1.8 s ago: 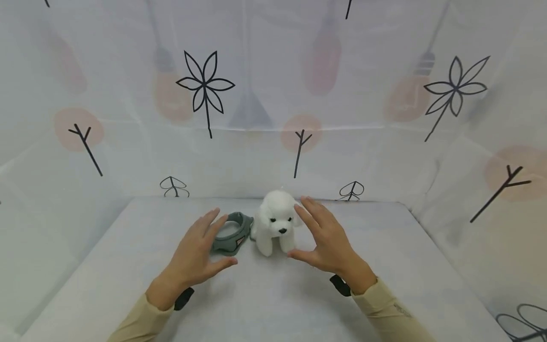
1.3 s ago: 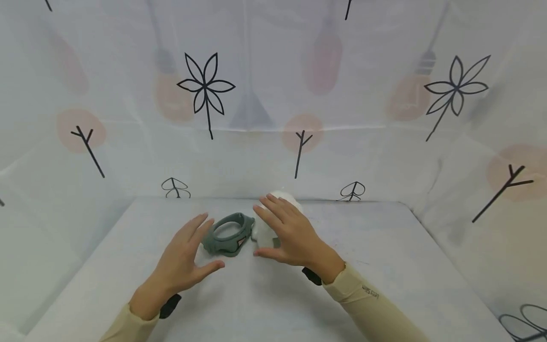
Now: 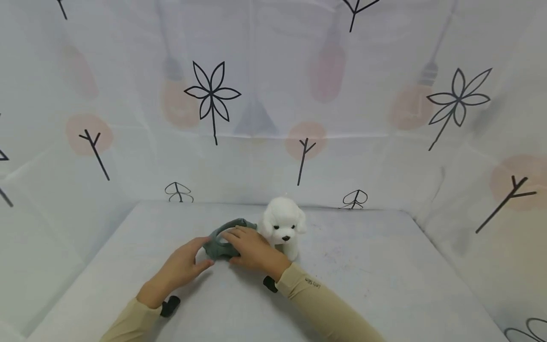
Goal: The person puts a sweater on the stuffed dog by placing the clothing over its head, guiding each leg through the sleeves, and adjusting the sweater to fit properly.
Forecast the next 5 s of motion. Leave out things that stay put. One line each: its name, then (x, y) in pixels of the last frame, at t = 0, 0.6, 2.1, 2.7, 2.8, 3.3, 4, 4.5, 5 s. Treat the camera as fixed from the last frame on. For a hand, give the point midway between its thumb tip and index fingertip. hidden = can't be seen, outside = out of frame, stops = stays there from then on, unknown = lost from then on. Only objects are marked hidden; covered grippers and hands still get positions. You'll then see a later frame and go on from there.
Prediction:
small green sweater: (224, 240) (227, 242) (214, 251) (226, 212) (234, 203) (271, 187) (286, 200) (286, 214) (281, 216)
left hand: (219, 251) (229, 248) (212, 247) (226, 202) (234, 195) (268, 178) (284, 192) (285, 207) (282, 218)
right hand: (233, 249) (241, 245) (229, 244) (241, 201) (248, 192) (284, 174) (301, 191) (300, 208) (297, 218)

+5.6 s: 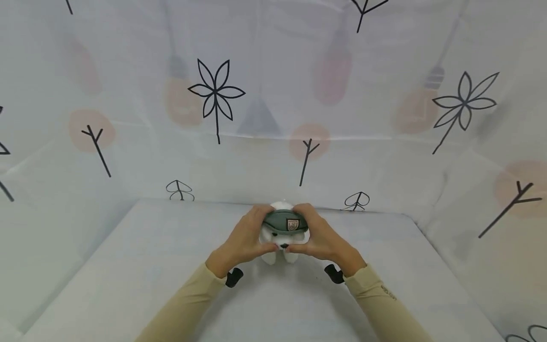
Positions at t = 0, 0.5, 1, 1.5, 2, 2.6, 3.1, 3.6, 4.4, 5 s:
small green sweater: (285, 221) (282, 224) (279, 227) (278, 235) (278, 232) (277, 237) (278, 244) (278, 245) (277, 249) (279, 244)
white stuffed dog: (280, 238) (280, 237) (282, 241) (282, 228) stops
left hand: (284, 229) (281, 233) (277, 235) (274, 241) (276, 235) (278, 234) (276, 243) (276, 229) (277, 227) (275, 220)
right hand: (295, 232) (293, 232) (291, 234) (292, 236) (295, 232) (294, 234) (296, 246) (296, 233) (295, 229) (296, 224)

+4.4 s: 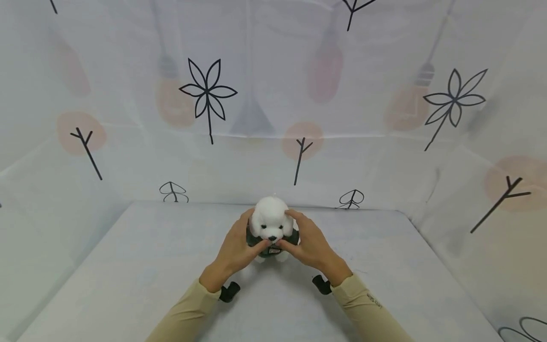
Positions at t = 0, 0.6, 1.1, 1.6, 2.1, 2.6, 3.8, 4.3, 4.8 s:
small green sweater: (272, 248) (273, 243) (271, 237) (269, 232) (267, 228) (266, 222) (276, 217) stops
white stuffed dog: (272, 229) (272, 227) (271, 225) (270, 223) (268, 218) (266, 215) (274, 210) (273, 210) (271, 216)
left hand: (271, 226) (269, 220) (268, 219) (266, 220) (263, 222) (260, 223) (271, 226) stops
right hand: (290, 228) (290, 223) (289, 221) (288, 223) (287, 226) (283, 233) (282, 235) (281, 242) (280, 242)

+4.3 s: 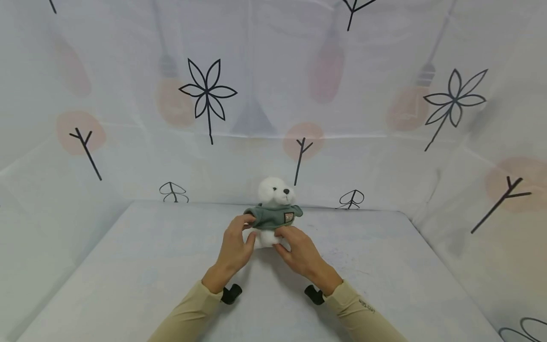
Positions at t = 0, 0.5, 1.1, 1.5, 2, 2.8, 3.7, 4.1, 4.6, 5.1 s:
small green sweater: (273, 217) (272, 218) (271, 223) (268, 226) (273, 234) (268, 235) (270, 239) (273, 244) (272, 250) (271, 252)
white stuffed dog: (273, 211) (271, 216) (271, 220) (269, 234) (272, 242) (272, 253) (270, 259) (270, 262) stops
left hand: (263, 226) (267, 227) (273, 232) (275, 231) (274, 231) (273, 232) (276, 236) (276, 237) (277, 242) (274, 243)

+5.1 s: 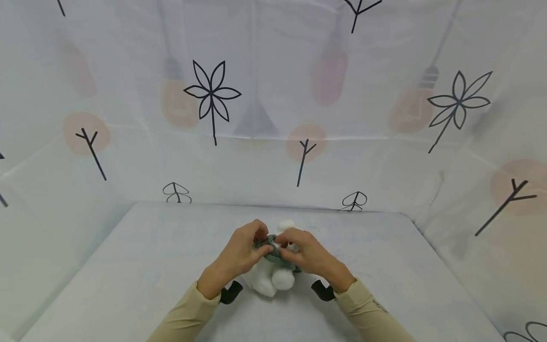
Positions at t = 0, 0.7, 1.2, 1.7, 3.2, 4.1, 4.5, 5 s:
small green sweater: (274, 253) (276, 254) (280, 253) (280, 257) (271, 240) stops
white stuffed dog: (273, 265) (274, 265) (275, 263) (276, 265) (270, 254) (269, 251) (274, 250) (276, 248)
left hand: (278, 244) (281, 241) (275, 241) (277, 245) (268, 231) (265, 231) (268, 236) (269, 241)
right hand: (284, 249) (289, 245) (295, 235) (286, 243) (283, 248) (287, 245) (293, 234) (295, 233)

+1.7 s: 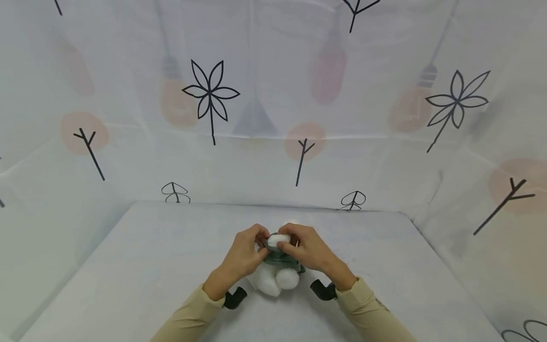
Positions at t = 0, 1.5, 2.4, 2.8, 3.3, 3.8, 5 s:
small green sweater: (279, 256) (270, 240) (268, 236) (270, 237) (269, 238) (273, 229) (280, 235)
white stuffed dog: (275, 265) (269, 253) (267, 250) (272, 249) (274, 248) (277, 250) (279, 255)
left hand: (276, 245) (267, 230) (264, 231) (267, 236) (268, 241) (276, 239) (281, 242)
right hand: (284, 243) (281, 247) (286, 245) (292, 234) (294, 232) (293, 228) (287, 236)

